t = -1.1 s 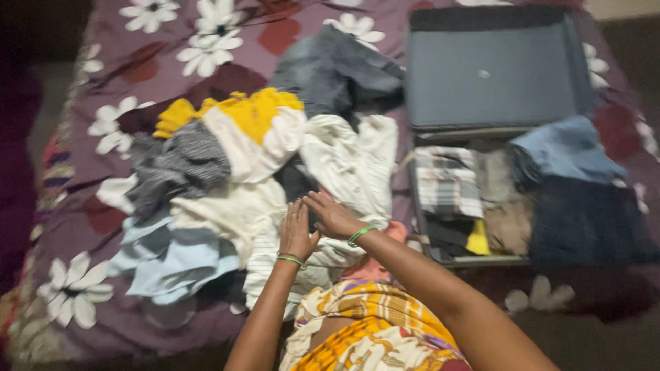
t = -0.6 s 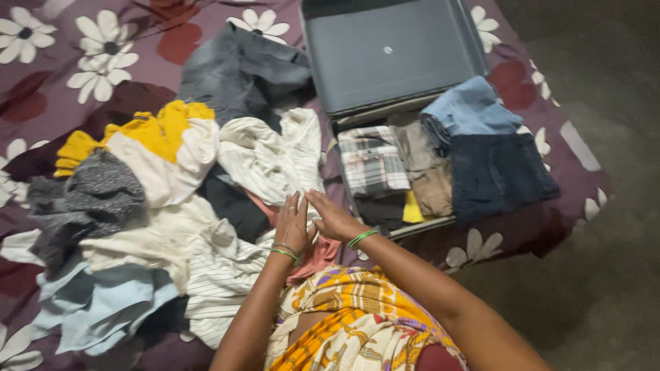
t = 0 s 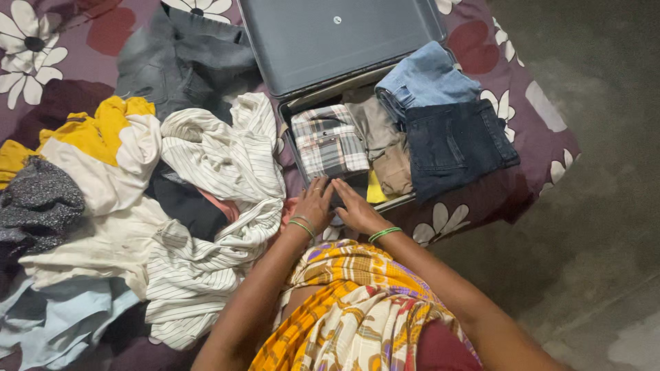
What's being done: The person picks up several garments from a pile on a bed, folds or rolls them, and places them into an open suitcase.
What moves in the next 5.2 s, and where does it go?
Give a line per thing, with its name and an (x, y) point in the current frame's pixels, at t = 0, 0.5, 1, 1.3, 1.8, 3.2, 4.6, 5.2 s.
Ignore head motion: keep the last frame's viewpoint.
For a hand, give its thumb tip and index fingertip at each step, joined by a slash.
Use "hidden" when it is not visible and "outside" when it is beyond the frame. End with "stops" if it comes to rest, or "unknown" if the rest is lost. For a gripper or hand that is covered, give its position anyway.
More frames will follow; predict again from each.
tan garment with striped trim: (393, 170) (393, 170) (393, 170) (392, 157) (393, 151) (347, 157) (351, 124) (335, 142)
left hand: (336, 213)/(331, 182) (349, 206)/(352, 177) (349, 211)/(353, 186) (350, 213)/(353, 189) (351, 210)/(354, 182) (343, 186)/(343, 177) (295, 130)/(292, 120) (311, 158)/(307, 145)
right hand: (339, 211)/(335, 180) (360, 200)/(357, 174) (383, 197)/(380, 192) (386, 192)/(384, 189) (393, 177)/(389, 173) (383, 179)/(381, 158) (427, 120)/(419, 128) (412, 137)/(402, 143)

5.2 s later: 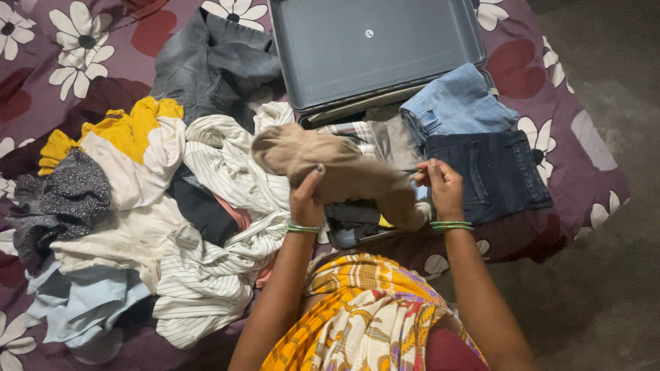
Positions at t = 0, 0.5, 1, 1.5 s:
tan garment with striped trim: (335, 170) (365, 189) (362, 181) (382, 171)
left hand: (320, 176)/(318, 162) (360, 214)/(368, 201) (349, 200)/(352, 182) (328, 194)/(327, 169)
right hand: (431, 162)/(420, 166) (390, 188)/(391, 153) (420, 162)/(418, 155) (478, 135)/(481, 120)

